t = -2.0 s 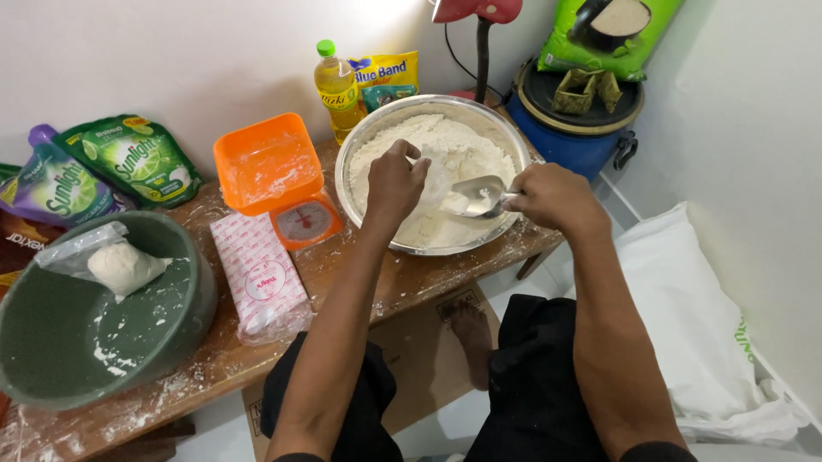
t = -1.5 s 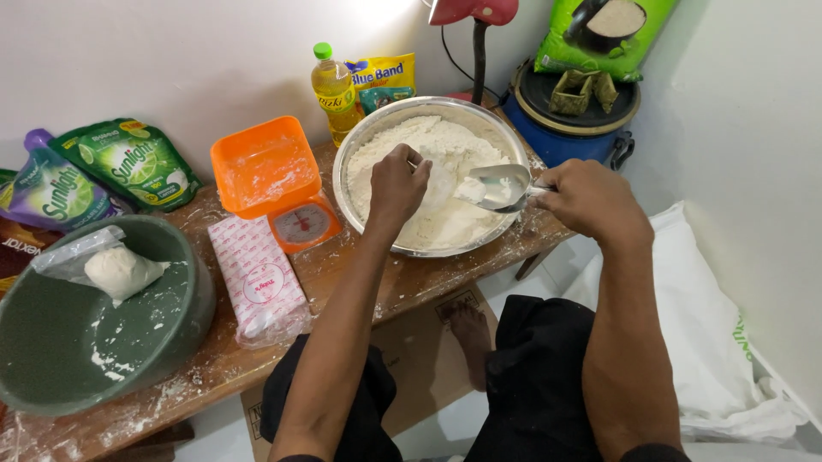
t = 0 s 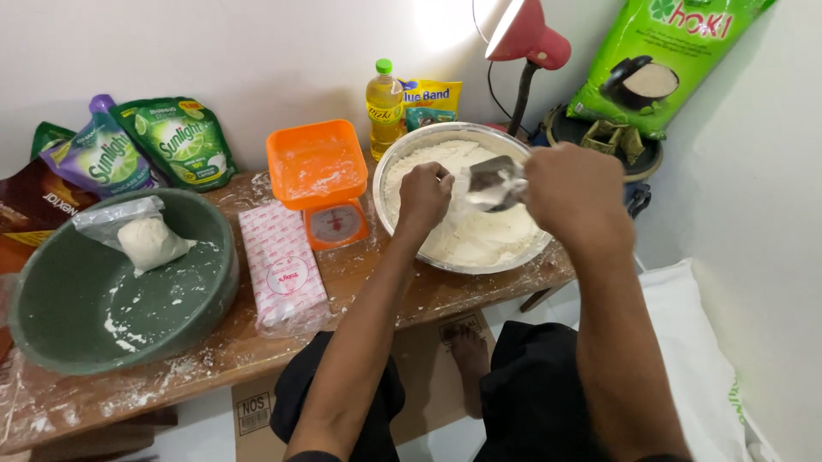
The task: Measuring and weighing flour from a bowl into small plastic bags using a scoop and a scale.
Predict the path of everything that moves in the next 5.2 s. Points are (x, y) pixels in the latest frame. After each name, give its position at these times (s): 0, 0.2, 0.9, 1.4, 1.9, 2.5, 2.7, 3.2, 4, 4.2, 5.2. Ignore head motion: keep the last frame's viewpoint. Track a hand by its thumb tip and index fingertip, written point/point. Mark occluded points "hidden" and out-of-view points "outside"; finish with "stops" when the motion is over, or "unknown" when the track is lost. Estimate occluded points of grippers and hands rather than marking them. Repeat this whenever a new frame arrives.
metal scoop: (495, 184) (519, 199) (491, 219) stops
small clear plastic bag of flour: (460, 195) (460, 198) (462, 196) (459, 197) (465, 196) (455, 190) (447, 184) (403, 160) (316, 142) (319, 143) (308, 146)
left hand: (448, 178)/(449, 178) (448, 174)/(449, 175) (461, 166)/(467, 166) (456, 170)/(459, 171) (461, 160)/(460, 161) (452, 151)/(453, 152) (440, 147)/(442, 150) (392, 118)/(394, 117) (293, 111)/(301, 110) (301, 111)/(304, 117) (267, 201)/(280, 201)
right hand: (530, 188)/(540, 191) (547, 210)/(562, 211) (466, 182)/(473, 176) (475, 174)/(473, 193) (477, 172)/(479, 194) (471, 161)/(476, 181) (465, 159)/(471, 185) (421, 126)/(439, 157) (327, 115)/(339, 127) (324, 116)/(338, 122) (395, 161)/(401, 156)

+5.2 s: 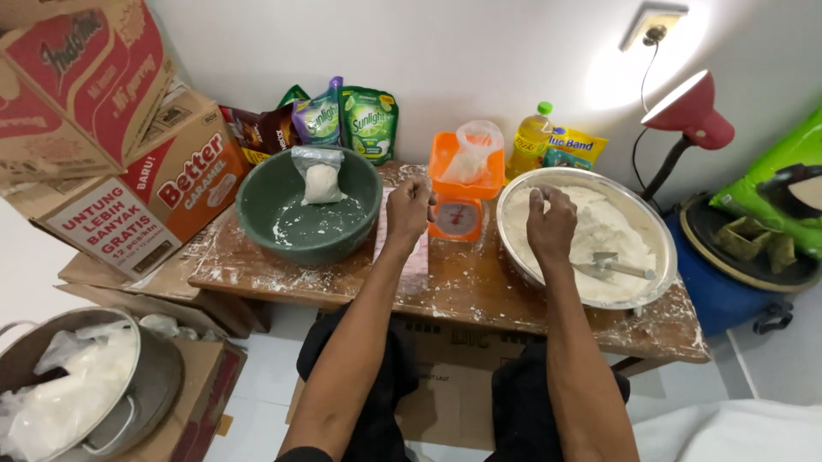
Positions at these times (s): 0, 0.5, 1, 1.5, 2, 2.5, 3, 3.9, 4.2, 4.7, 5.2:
small clear plastic bag of flour: (471, 153) (471, 153) (471, 153) (471, 153) (484, 151) (483, 153) (499, 138) (562, 194) (575, 220) (583, 243) (584, 232)
left hand: (427, 185)/(435, 188) (429, 188)/(437, 191) (439, 182)/(445, 188) (453, 156)/(454, 157) (475, 134)/(460, 135) (471, 141)/(474, 147) (486, 125)/(491, 126) (564, 171)/(549, 168) (589, 189)/(582, 186) (598, 207)/(588, 213) (586, 200)/(580, 208)
right hand: (534, 190)/(539, 189) (538, 191)/(542, 187) (526, 186)/(529, 186) (517, 172)/(519, 171) (503, 136)/(509, 158) (495, 145)/(505, 171) (521, 129)/(515, 153) (580, 169)/(582, 197) (594, 190)/(598, 217) (608, 220)/(601, 230) (615, 274)/(613, 283)

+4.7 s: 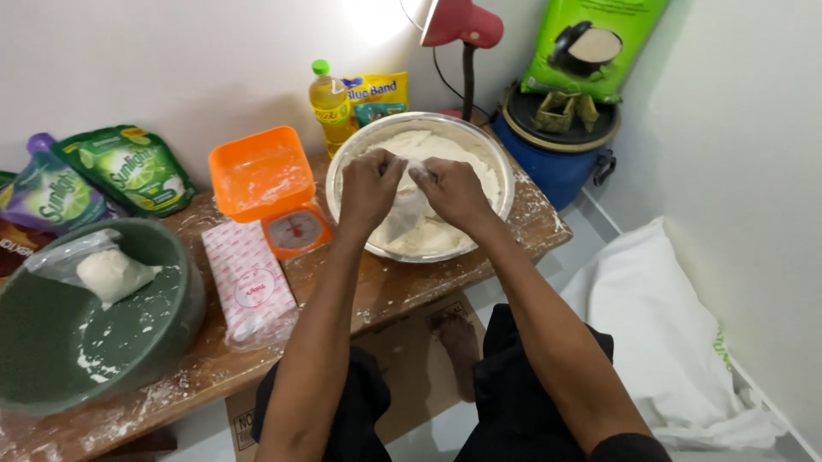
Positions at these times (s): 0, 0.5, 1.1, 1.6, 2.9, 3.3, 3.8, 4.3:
metal scoop: (445, 211) (444, 213) (473, 211) (453, 218) (491, 190) (467, 197) (444, 188) (436, 184)
small clear plastic bag of flour: (405, 205) (402, 192) (399, 194) (402, 196) (429, 194) (437, 201) (433, 198) (429, 194)
left hand: (402, 160)/(399, 169) (390, 157)/(390, 167) (391, 157)/(391, 165) (393, 162)/(395, 166) (419, 177)/(420, 181) (431, 179)/(429, 182) (427, 177)/(427, 180) (424, 173)/(425, 176)
right hand: (416, 171)/(419, 180) (460, 207)/(462, 215) (511, 205)/(514, 212) (483, 218)/(484, 218) (535, 201)/(531, 203) (503, 207)/(501, 206) (469, 170)/(477, 179) (465, 160)/(475, 181)

